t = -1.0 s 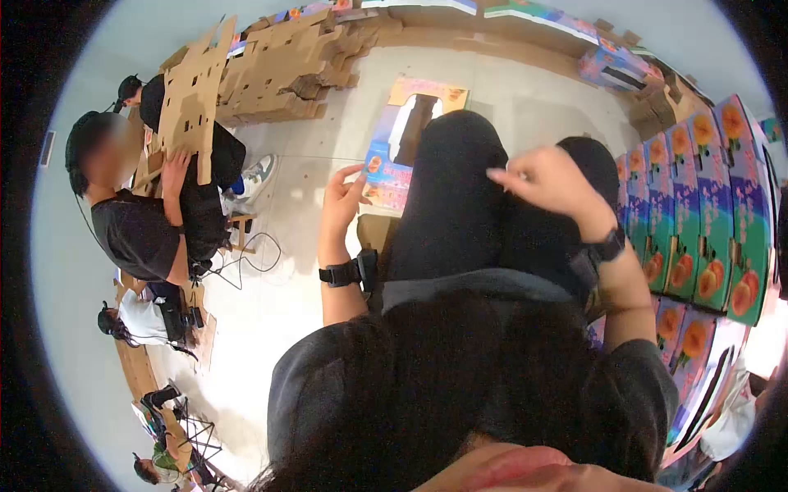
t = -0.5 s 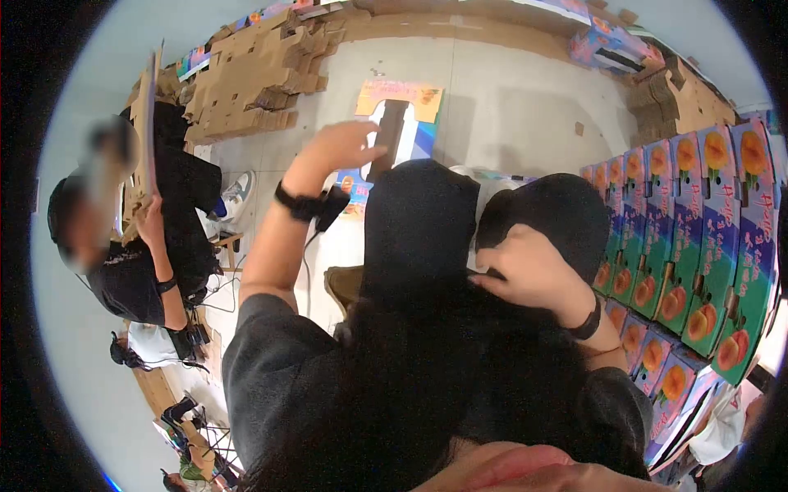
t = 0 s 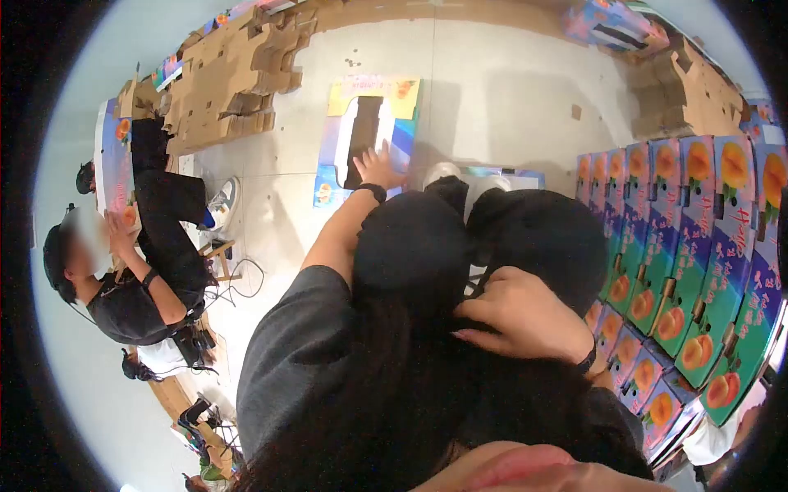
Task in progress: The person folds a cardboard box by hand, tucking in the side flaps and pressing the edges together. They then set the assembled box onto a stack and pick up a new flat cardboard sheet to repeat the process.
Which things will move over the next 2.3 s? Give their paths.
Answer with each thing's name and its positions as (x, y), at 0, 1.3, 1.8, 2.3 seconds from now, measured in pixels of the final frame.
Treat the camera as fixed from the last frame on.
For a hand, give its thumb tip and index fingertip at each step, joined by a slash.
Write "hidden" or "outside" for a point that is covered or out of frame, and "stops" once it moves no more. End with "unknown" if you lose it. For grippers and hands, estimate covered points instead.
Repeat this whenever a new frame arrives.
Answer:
colorful peach-print cardboard box: (366, 138) (284, 79) (455, 310) (475, 336)
left hand: (408, 175)/(382, 136) (383, 306)/(305, 319) (404, 417)/(396, 432) (430, 429)/(422, 427)
right hand: (465, 335)/(467, 317) (474, 425)/(497, 429) outside (487, 416)/(507, 409)

